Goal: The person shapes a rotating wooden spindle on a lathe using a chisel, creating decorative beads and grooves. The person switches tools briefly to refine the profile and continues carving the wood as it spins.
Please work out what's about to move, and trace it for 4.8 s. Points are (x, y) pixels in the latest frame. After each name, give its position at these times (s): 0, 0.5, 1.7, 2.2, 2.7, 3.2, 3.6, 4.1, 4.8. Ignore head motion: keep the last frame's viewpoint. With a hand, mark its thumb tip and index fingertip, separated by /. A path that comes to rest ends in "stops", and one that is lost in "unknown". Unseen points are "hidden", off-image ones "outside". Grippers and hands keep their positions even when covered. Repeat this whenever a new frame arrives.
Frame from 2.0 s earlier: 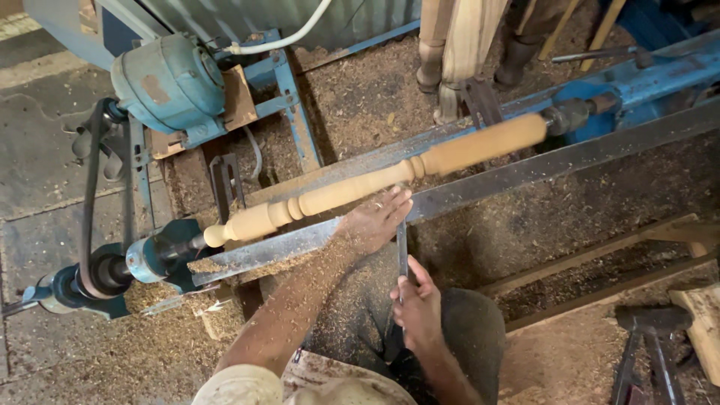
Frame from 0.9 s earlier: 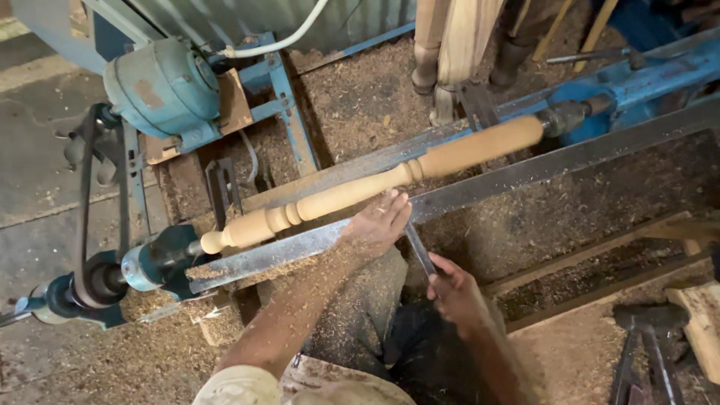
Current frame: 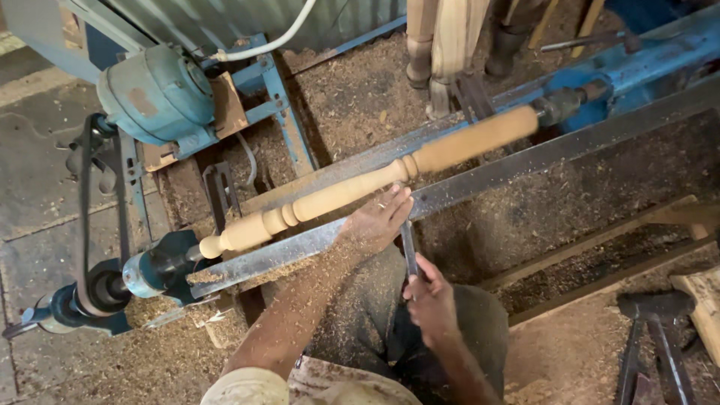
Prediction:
narrow steel turning gouge: (409, 254) (420, 252) (405, 250) (409, 249) (415, 249) (399, 260) (394, 267) (382, 270) (379, 269)
left hand: (397, 225)/(407, 200) (399, 226)/(405, 199) (408, 221)/(411, 195) (406, 223)/(407, 197) (397, 223)/(406, 197) (379, 237)/(392, 213) (361, 248)/(370, 226) (356, 249)/(370, 225) (350, 250)/(359, 226)
right hand: (412, 278)/(414, 258) (427, 274)/(423, 252) (403, 278)/(408, 257) (413, 280)/(416, 259) (419, 279)/(421, 257) (401, 285)/(403, 263) (405, 290)/(401, 267) (388, 297)/(390, 276) (393, 299)/(393, 274)

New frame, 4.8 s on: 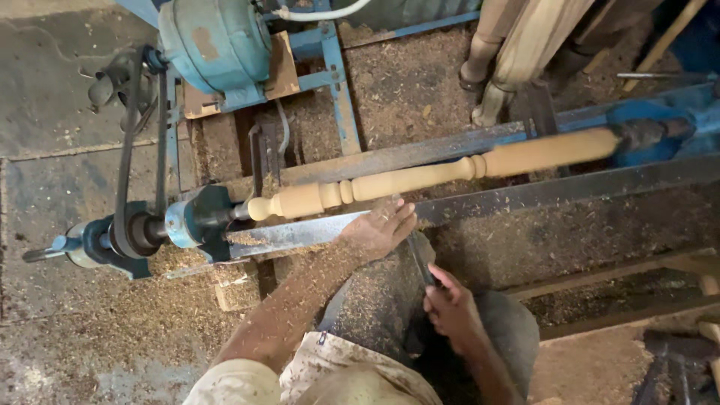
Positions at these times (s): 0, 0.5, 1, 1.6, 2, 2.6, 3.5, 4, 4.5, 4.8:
narrow steel turning gouge: (421, 261) (420, 261) (413, 263) (430, 253) (429, 258) (432, 259) (434, 257) (427, 257) (441, 255) (447, 250)
left hand: (395, 237)/(411, 215) (395, 237)/(412, 215) (395, 238)/(408, 219) (404, 228)/(414, 210) (413, 235)/(433, 208) (427, 234)/(423, 210) (418, 231)/(434, 208) (421, 231)/(443, 208) (418, 226)/(427, 208) (425, 227)/(436, 207)
right hand: (429, 293)/(430, 269) (429, 292)/(429, 270) (416, 295)/(417, 272) (446, 283)/(440, 260) (430, 291)/(432, 270) (441, 292)/(437, 268) (439, 289)/(439, 267) (421, 287)/(427, 265) (456, 288)/(450, 266) (460, 281)/(453, 261)

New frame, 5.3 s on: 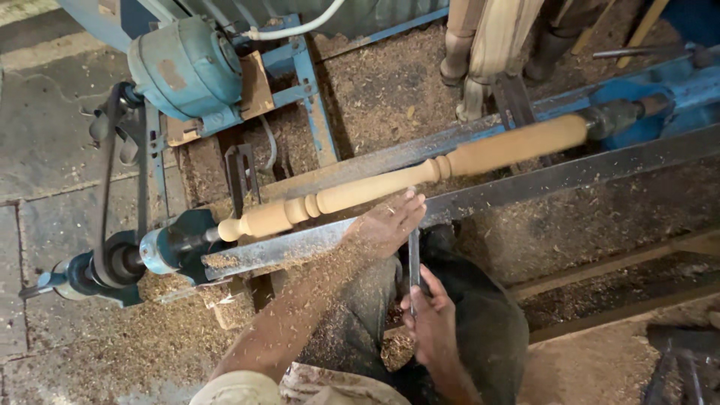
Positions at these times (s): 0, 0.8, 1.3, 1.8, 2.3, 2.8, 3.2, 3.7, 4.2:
narrow steel turning gouge: (414, 256) (429, 251) (430, 253) (425, 253) (438, 243) (415, 260) (356, 279) (342, 272) (332, 281)
left hand: (404, 231)/(421, 207) (401, 231)/(403, 209) (412, 229)/(424, 203) (414, 233)/(424, 208) (413, 227)/(418, 207) (415, 234)/(422, 208) (351, 253)/(367, 228) (333, 254)/(344, 227) (334, 260)/(347, 233)
right hand: (414, 291)/(416, 269) (451, 280)/(441, 256) (438, 287)/(438, 266) (429, 286)/(430, 264) (459, 277)/(452, 254) (423, 286)/(426, 264) (376, 300)/(381, 277) (386, 300)/(387, 277) (363, 309)/(372, 286)

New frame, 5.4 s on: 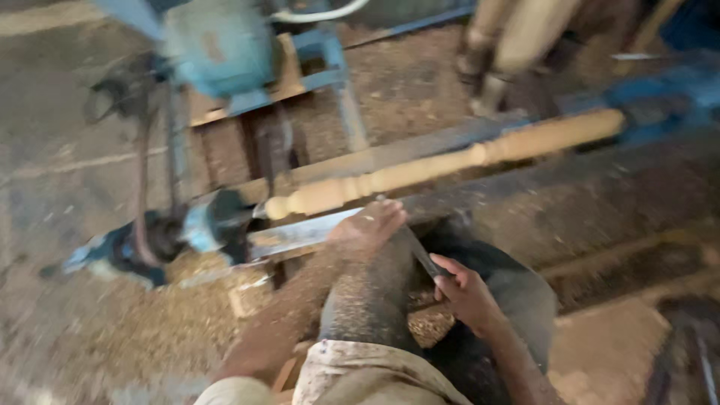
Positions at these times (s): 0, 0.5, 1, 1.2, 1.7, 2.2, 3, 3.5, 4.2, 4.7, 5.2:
narrow steel turning gouge: (422, 254) outside outside stops
wide flat chisel with wooden handle: hidden outside outside outside outside (653, 361) (401, 241) (398, 239) (399, 239) (406, 257) (591, 398)
left hand: (379, 234)/(390, 206) (545, 290)/(535, 265) (543, 303)/(548, 279) (427, 306)/(425, 281) (431, 313)/(425, 298) (368, 285)/(361, 282) (371, 238)/(384, 218) (371, 235)/(382, 217) (369, 236)/(383, 215) (366, 240)/(373, 218) (552, 361)/(558, 335)
right hand: (436, 278)/(431, 254) outside (658, 400)/(676, 395) (665, 371)/(695, 371) outside/(690, 399) (561, 370)/(586, 347) (406, 280)/(410, 253) (405, 279)/(410, 253) (404, 273)/(408, 249) (406, 281)/(420, 251) outside

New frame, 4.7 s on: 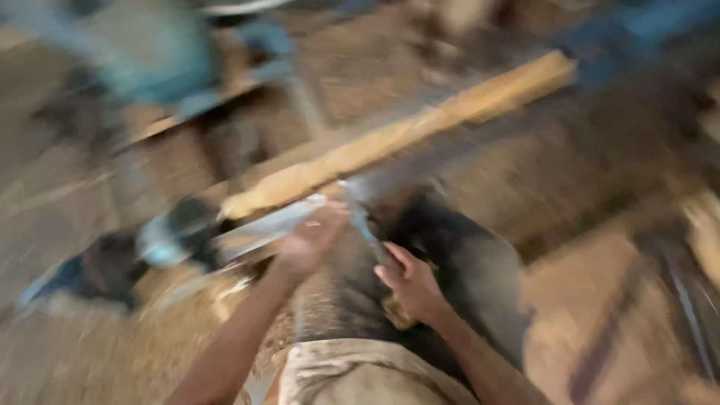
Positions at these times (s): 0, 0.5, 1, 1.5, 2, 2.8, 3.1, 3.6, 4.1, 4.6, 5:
wide flat chisel with wooden handle: (376, 245) (594, 363) (550, 323) stops
long flat steel skew chisel: (611, 326) (611, 326) (611, 326) (611, 326) (611, 326) (570, 330) (422, 254) (378, 229) (376, 211) (362, 227) (347, 238)
flat purple-pink strip: (591, 369) (591, 369) (591, 369) (592, 325) outside outside hidden hidden hidden hidden hidden
left hand: (335, 235)/(339, 212) (524, 324)/(528, 298) (411, 293)/(403, 265) (393, 306)/(386, 278) (371, 301)/(366, 276) (344, 314)/(343, 294) (361, 275)/(363, 256) (348, 251)/(369, 216) (356, 237)/(367, 209) (362, 236)/(362, 211) (358, 235)/(358, 213)
right hand: (379, 269)/(390, 237) (558, 370)/(578, 377) (625, 357)/(638, 341) (609, 314)/(638, 311) (623, 377)/(636, 377) (550, 355)/(547, 348) (454, 274)/(452, 265) (408, 258)/(401, 253) (413, 251)/(403, 231) (395, 269)/(392, 246) (372, 279)/(379, 254)

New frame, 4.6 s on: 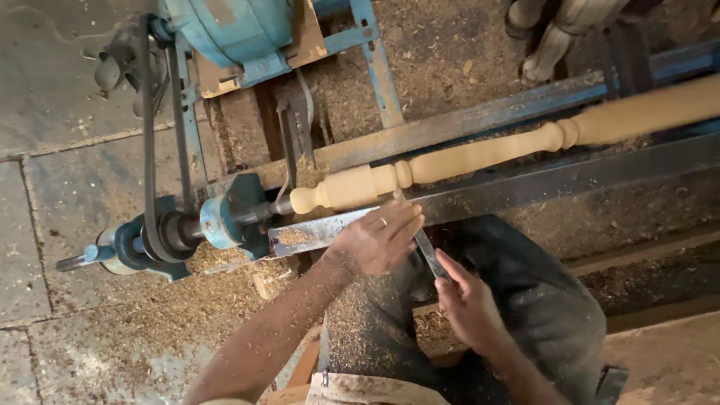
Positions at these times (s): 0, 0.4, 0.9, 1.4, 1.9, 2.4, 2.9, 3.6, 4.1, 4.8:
long flat steel skew chisel: (430, 254) (413, 263) (398, 272) (441, 251) (451, 239) (416, 265) (407, 277) (435, 251) (430, 256) (430, 254)
right hand: (439, 285)/(438, 255) (411, 290)/(421, 262) (389, 292)/(408, 267) (454, 272)/(451, 247) (468, 260)/(457, 238) (417, 288)/(423, 260) (395, 299)/(409, 267) (447, 270)/(440, 244) (438, 274)/(433, 249) (438, 272)/(434, 248)

